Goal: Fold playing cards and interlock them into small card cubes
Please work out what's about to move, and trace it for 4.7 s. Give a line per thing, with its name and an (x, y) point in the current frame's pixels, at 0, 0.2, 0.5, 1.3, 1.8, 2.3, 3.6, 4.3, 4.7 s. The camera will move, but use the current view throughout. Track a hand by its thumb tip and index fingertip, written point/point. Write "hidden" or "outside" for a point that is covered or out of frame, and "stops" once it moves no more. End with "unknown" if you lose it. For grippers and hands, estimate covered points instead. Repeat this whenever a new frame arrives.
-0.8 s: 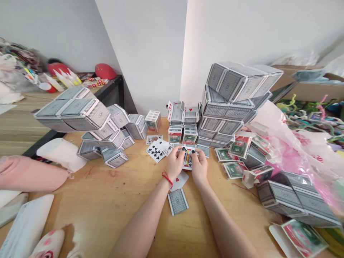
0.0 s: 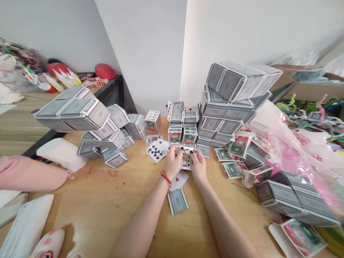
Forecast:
gray-backed face playing card: (186, 158) (186, 158) (187, 159) (187, 160) (186, 159) (187, 161) (178, 165) (179, 151) (178, 154)
left hand: (183, 151)/(183, 149) (183, 151)/(183, 149) (184, 152)/(184, 149) (182, 154)/(183, 152) (180, 154)/(182, 155) (180, 155)/(182, 156) (179, 155)/(180, 156) (183, 151)/(178, 141) (185, 154)/(184, 152)
right hand: (192, 153)/(191, 150) (192, 153)/(191, 151) (193, 154)/(192, 152) (192, 156)/(192, 152) (191, 156)/(189, 152) (190, 157)/(189, 154) (184, 160)/(184, 164) (184, 155)/(181, 157) (182, 158)/(180, 159)

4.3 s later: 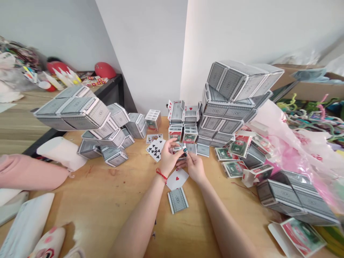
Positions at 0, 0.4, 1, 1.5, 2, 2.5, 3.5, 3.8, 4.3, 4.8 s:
gray-backed face playing card: (179, 150) (179, 153) (179, 155) (179, 155) (180, 156) (181, 154) (182, 153) (184, 152) (185, 155) (182, 154)
left hand: (183, 150)/(179, 140) (185, 153)/(184, 152) (184, 151)/(183, 154) (184, 152)/(183, 156) (185, 151)/(184, 156) (186, 152)/(186, 154) (175, 146)/(177, 144) (181, 150)/(179, 144) (184, 152)/(183, 147) (180, 148)/(179, 145)
right hand: (185, 155)/(181, 156) (182, 157)/(180, 158) (183, 157)/(180, 161) (182, 157)/(179, 165) (185, 158)/(182, 165) (187, 156)/(185, 166) (187, 152)/(186, 156) (188, 154)/(187, 147) (190, 153)/(188, 150) (189, 153)/(187, 155)

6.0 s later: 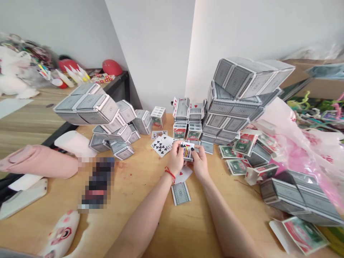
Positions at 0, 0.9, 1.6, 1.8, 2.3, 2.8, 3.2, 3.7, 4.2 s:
left hand: (183, 147)/(185, 144) (184, 150)/(189, 147) (182, 151)/(186, 151) (182, 151)/(185, 153) (187, 147)/(190, 151) stops
right hand: (191, 150)/(193, 148) (193, 152)/(193, 149) (193, 153)/(192, 152) (191, 153)/(191, 154) (195, 153)/(191, 152) (193, 150)/(192, 151) (189, 152)/(185, 154) (188, 153)/(184, 155) (188, 152)/(182, 156)

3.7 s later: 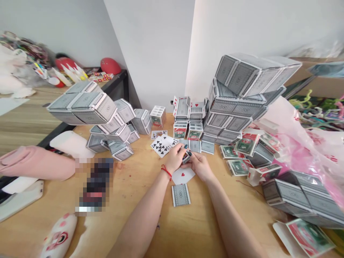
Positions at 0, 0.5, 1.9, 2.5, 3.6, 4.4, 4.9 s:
left hand: (187, 149)/(188, 152) (188, 148)/(189, 151) (185, 145)/(185, 153) (188, 147)/(185, 156) (189, 147)/(188, 155) (189, 149)/(190, 144) (186, 147)/(189, 144)
right hand: (189, 154)/(184, 156) (189, 153)/(183, 157) (193, 148)/(192, 157) (197, 147)/(195, 155) (196, 149)/(195, 156) (196, 149)/(193, 147) (192, 153)/(190, 143)

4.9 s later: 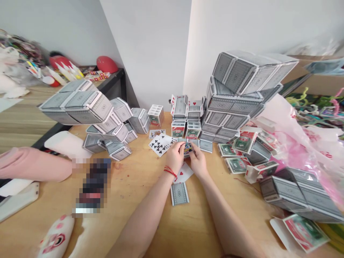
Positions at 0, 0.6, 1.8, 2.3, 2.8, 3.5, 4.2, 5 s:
left hand: (185, 146)/(187, 143) (182, 145)/(185, 143) (186, 148)/(185, 151) (191, 156)/(190, 155) (190, 154)/(189, 152) (193, 158)/(192, 157) (192, 158)/(190, 157) (190, 157)/(188, 158)
right hand: (191, 151)/(188, 142) (192, 150)/(190, 143) (201, 147)/(201, 146) (199, 146)/(200, 146) (194, 147)/(195, 150) (197, 145)/(198, 142) (195, 146)/(194, 142) (193, 148)/(189, 142)

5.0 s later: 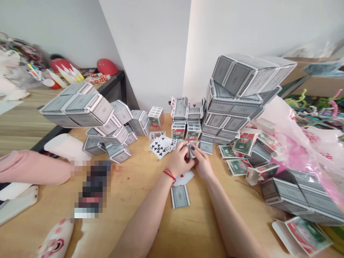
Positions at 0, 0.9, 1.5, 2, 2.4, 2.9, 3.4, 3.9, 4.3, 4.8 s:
left hand: (191, 159)/(188, 160) (192, 157)/(193, 154) (184, 145)/(189, 147) (185, 149)/(188, 147) (193, 159)/(194, 145) (193, 160)/(191, 146) (189, 156)/(191, 144) (185, 160)/(192, 146) (193, 164)/(195, 148) (193, 163)/(196, 149)
right hand: (193, 150)/(190, 144) (192, 150)/(190, 145) (191, 151)/(197, 141) (189, 155)/(193, 143) (196, 150)/(198, 142) (196, 152)/(195, 142) (195, 150)/(190, 147) (194, 151)/(188, 150) (195, 151)/(192, 156) (196, 153)/(194, 161)

